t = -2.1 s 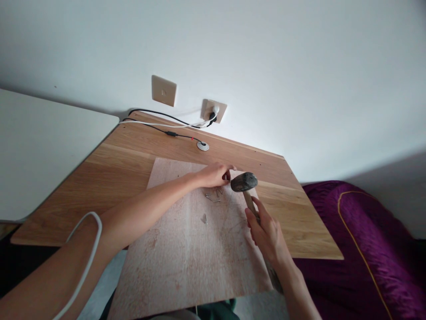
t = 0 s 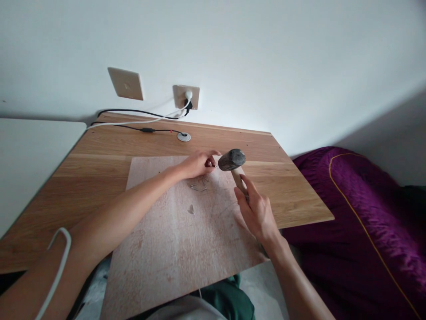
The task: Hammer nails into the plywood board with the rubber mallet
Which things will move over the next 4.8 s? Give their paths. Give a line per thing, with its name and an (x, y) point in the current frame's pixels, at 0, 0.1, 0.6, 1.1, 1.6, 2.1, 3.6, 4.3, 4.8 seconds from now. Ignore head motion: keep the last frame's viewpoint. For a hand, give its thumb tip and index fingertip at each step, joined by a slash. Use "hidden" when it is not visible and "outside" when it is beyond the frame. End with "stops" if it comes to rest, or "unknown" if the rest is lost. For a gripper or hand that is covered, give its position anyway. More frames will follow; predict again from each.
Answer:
rubber mallet with wooden handle: (238, 180) (238, 179) (237, 177) (234, 177) (231, 180) (227, 175) (233, 172) stops
right hand: (237, 188)/(236, 176) (237, 188)/(236, 177) (237, 185)/(233, 176) (234, 184)/(230, 178) (229, 190)/(226, 182) (224, 179)/(227, 184) (228, 169)/(231, 179) stops

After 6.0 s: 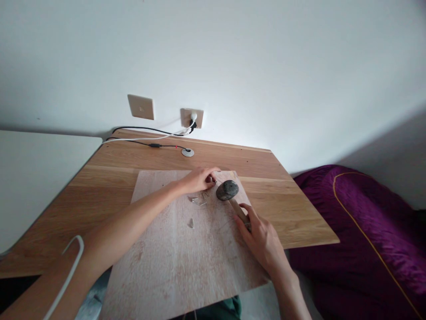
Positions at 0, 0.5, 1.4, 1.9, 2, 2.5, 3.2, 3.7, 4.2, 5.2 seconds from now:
small steel nail: hidden hidden (206, 195) (200, 174) (201, 175) (206, 179) (206, 178) (205, 177) (205, 178) (206, 182)
left hand: (212, 184)/(222, 175) (212, 183)/(219, 176) (201, 197)/(206, 201) (199, 179)/(203, 182) (200, 180)/(204, 183) (202, 184)/(207, 185) (204, 184)/(206, 184) (205, 185)/(203, 183) (204, 184)/(204, 185) (207, 189)/(206, 184)

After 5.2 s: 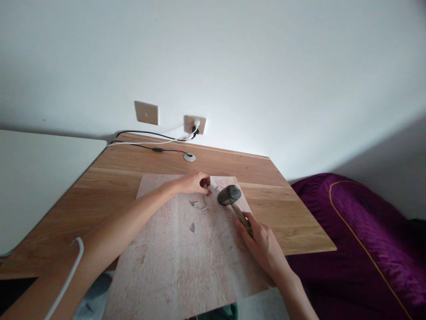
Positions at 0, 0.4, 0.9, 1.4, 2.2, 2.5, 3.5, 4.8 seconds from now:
rubber mallet with wooden handle: (238, 212) (238, 212) (237, 192) (235, 195) (225, 198) (232, 196) (249, 193) (230, 196)
right hand: (238, 220)/(237, 216) (238, 219)/(236, 221) (232, 198)/(234, 203) (231, 204)/(231, 204) (225, 208)/(223, 202) (229, 206)/(227, 203) (242, 203)/(240, 198) (228, 204)/(226, 203)

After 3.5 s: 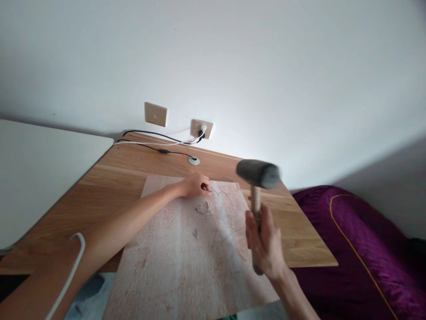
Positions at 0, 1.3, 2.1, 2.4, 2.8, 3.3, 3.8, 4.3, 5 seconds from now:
rubber mallet with wooden handle: (256, 201) (235, 203) (239, 198) (234, 204) (232, 205) (230, 204) (231, 206) (240, 198) (233, 203)
right hand: (248, 211)/(246, 205) (233, 211)/(230, 210) (235, 211)/(233, 207) (232, 212)/(229, 211) (230, 215)/(228, 210) (229, 213)/(226, 210) (230, 215)/(226, 212) (236, 208)/(233, 206) (231, 214)/(227, 212)

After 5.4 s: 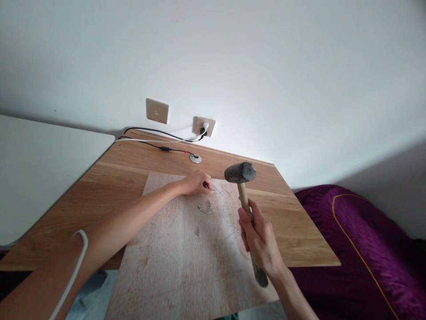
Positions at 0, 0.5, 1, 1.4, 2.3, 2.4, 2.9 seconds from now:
rubber mallet with wooden handle: (244, 197) (235, 204) (242, 198) (231, 206) (239, 199) (236, 201) (238, 212)
right hand: (240, 210)/(236, 207) (232, 213)/(228, 212) (239, 210)/(235, 206) (229, 216)/(226, 210) (235, 211)/(232, 208) (233, 212)/(230, 208) (237, 221)/(232, 219)

